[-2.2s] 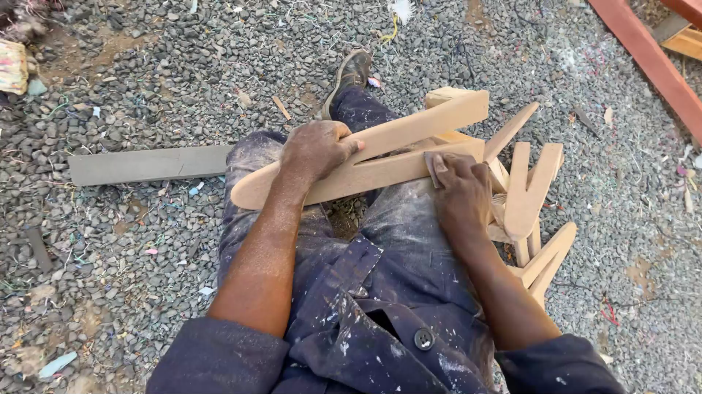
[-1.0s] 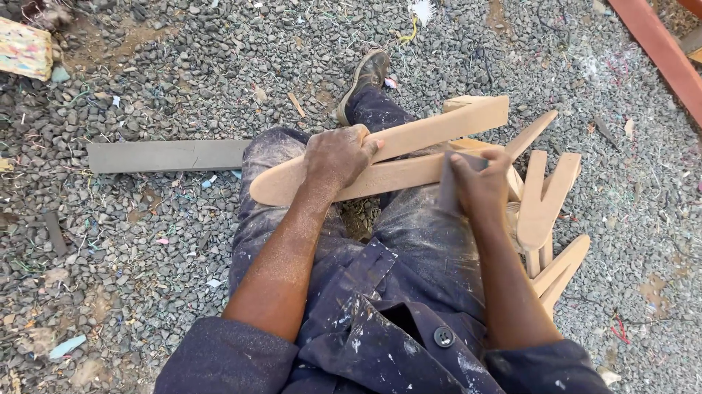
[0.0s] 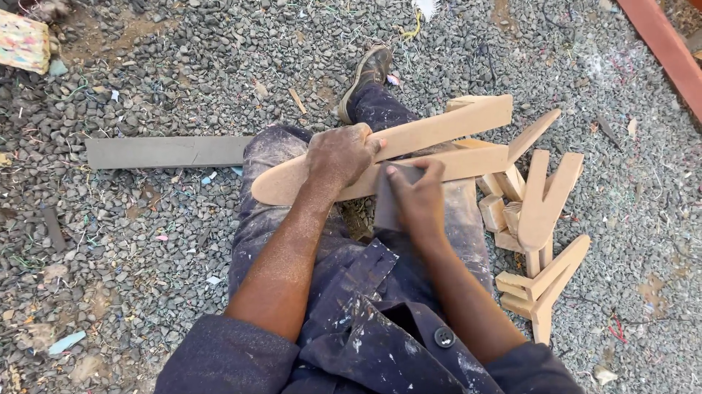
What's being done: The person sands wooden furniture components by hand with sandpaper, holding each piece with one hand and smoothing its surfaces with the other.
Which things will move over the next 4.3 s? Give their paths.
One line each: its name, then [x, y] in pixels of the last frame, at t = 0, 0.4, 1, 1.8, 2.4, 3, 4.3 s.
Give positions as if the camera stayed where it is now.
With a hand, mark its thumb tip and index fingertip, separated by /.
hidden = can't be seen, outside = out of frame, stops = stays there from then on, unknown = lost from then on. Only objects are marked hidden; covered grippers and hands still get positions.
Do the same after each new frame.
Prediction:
folded dark sandpaper: [395, 196] [420, 188] [423, 192] [436, 189] [484, 175] [476, 163] [499, 157]
left hand: [380, 141]/[367, 148] [377, 144]/[364, 149] [385, 161]/[368, 146] [386, 166]/[370, 146] [383, 163]/[368, 145] [378, 163]/[363, 146] [415, 157]/[383, 161]
right hand: [389, 171]/[418, 164] [408, 164]/[436, 161] [418, 168]/[449, 166] [438, 161]/[468, 167] [466, 154]/[510, 152] [475, 179]/[477, 151] [507, 154]/[486, 149]

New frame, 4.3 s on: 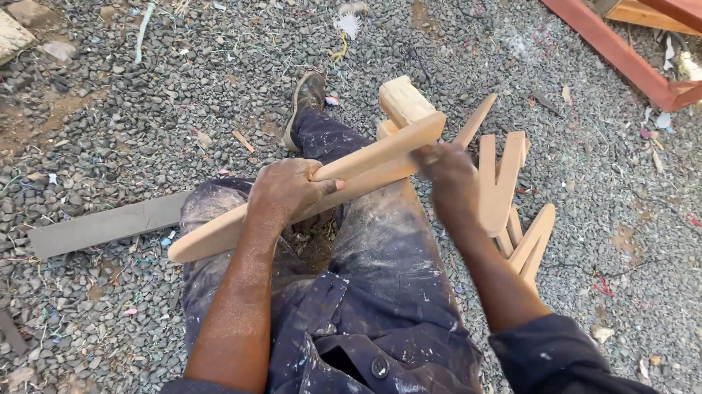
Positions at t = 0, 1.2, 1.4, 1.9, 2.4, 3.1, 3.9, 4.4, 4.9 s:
folded dark sandpaper: [426, 162] [365, 205] [458, 173] [391, 176] [431, 160] [444, 175] [454, 189] [440, 178] [385, 203]
left hand: [342, 182]/[316, 192] [337, 183]/[319, 187] [338, 181]/[322, 185] [345, 182]/[327, 190] [348, 182]/[326, 191] [345, 182]/[327, 191] [346, 189]/[326, 194] stops
right hand: [432, 158]/[412, 157] [355, 189]/[388, 184] [447, 158]/[471, 159] [388, 191]/[384, 190] [426, 165]/[425, 148] [447, 176]/[437, 168] [440, 169]/[454, 181] [429, 156]/[445, 173] [358, 179]/[386, 184]

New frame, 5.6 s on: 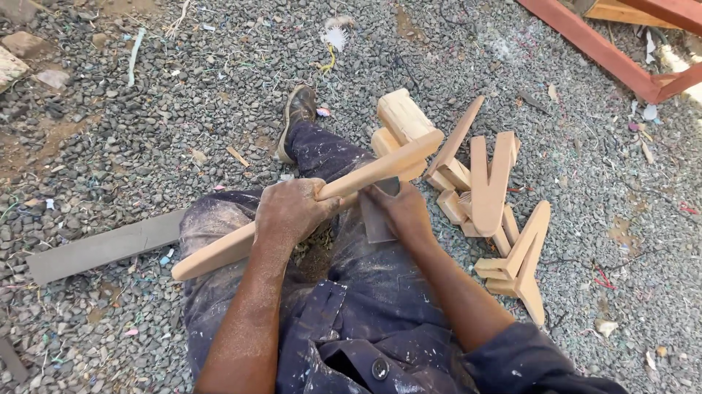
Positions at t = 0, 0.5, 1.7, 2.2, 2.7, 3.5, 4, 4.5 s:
folded dark sandpaper: [377, 210] [406, 174] [381, 193] [366, 201] [366, 198] [392, 177] [412, 166] [380, 183]
left hand: [343, 200]/[321, 206] [339, 197]/[320, 202] [340, 198]/[319, 206] [340, 194]/[318, 202] [340, 191]/[317, 201] [334, 184]/[316, 196] stops
right hand: [356, 190]/[375, 199] [381, 193]/[407, 161] [349, 210]/[341, 205] [339, 231]/[325, 213] [339, 231]/[324, 210] [388, 181]/[383, 198] [420, 175]/[399, 168] [373, 207]/[368, 188]

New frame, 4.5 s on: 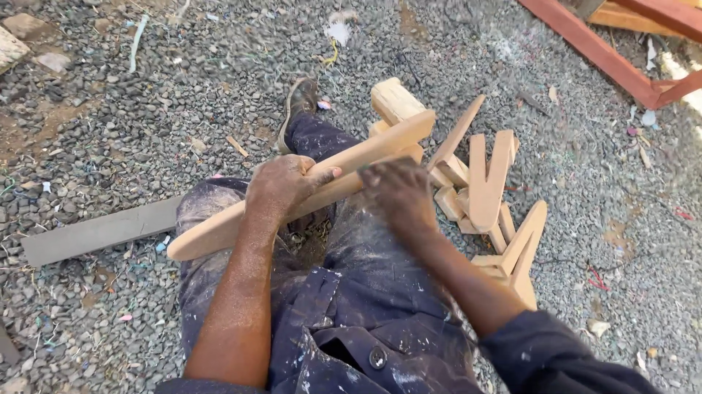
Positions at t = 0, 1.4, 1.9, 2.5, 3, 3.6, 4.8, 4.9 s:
folded dark sandpaper: [378, 175] [331, 199] [404, 164] [373, 176] [399, 163] [402, 159] [326, 200] [369, 178]
left hand: [336, 174]/[317, 187] [320, 162]/[316, 180] [323, 160]/[321, 177] [320, 158]/[317, 176] [312, 155]/[313, 171] [306, 152]/[311, 169] stops
right hand: [371, 199]/[366, 180] [333, 204]/[329, 203] [402, 174]/[400, 175] [370, 186]/[364, 182] [394, 166]/[388, 161] [404, 169]/[399, 162] [331, 215]/[322, 207] [369, 192]/[360, 184]

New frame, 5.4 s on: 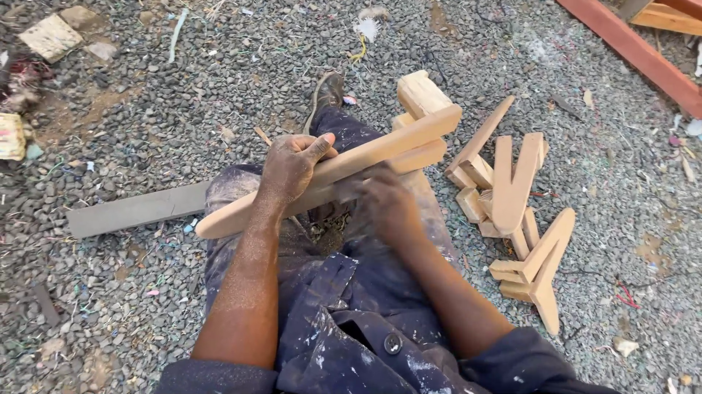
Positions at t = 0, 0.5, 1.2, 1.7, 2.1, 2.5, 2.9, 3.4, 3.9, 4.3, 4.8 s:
folded dark sandpaper: [360, 184] [365, 184] [432, 153] [429, 153] [429, 154] [348, 188] [368, 177] [402, 180] [379, 195] [351, 202] [334, 201]
left hand: [328, 139]/[335, 156] [331, 143]/[334, 163] [341, 158]/[340, 164] [336, 152]/[337, 155] [334, 151]/[336, 163] [332, 156]/[333, 160] [320, 177]/[319, 168] [312, 175]/[312, 168] [310, 179]/[310, 169] [310, 175]/[310, 167] [306, 169]/[317, 171]
right hand: [359, 193]/[351, 188] [370, 194]/[362, 187] [434, 170]/[429, 159] [424, 164]/[424, 158] [427, 166]/[426, 160] [346, 198]/[339, 196] [374, 187]/[367, 184] [414, 173]/[415, 169] [384, 170]/[368, 170] [362, 182]/[358, 183] [341, 185]/[342, 189]

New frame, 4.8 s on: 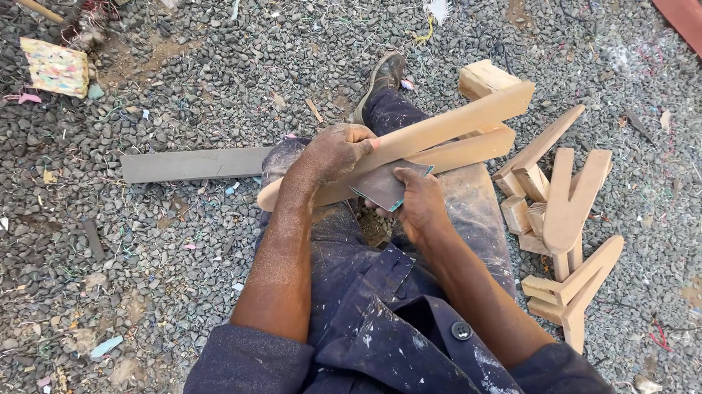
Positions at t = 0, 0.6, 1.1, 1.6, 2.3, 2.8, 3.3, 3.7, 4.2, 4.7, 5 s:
V-shaped wooden furniture leg: [395, 153] [405, 159] [403, 160] [404, 160] [407, 161] [409, 162] [402, 161] stops
folded dark sandpaper: [386, 184] [405, 188] [442, 177] [398, 197] [406, 196] [410, 198] [399, 205] [400, 198] [402, 198] [406, 198] [426, 200]
left hand: [367, 147]/[375, 151] [379, 156]/[391, 155] [375, 156]/[387, 155] [380, 169]/[386, 155] [379, 171]/[383, 155] [380, 173]/[385, 157] [376, 172]/[381, 156] [374, 166]/[378, 153] stops
right hand: [397, 169]/[395, 173] [422, 165]/[417, 170] [453, 159]/[452, 162] [402, 178]/[400, 177] [405, 178]/[406, 188] [402, 183]/[406, 191] [396, 186]/[399, 193] [400, 179]/[403, 186] [399, 182]/[403, 188] [410, 178]/[420, 197] [432, 183]/[433, 198]

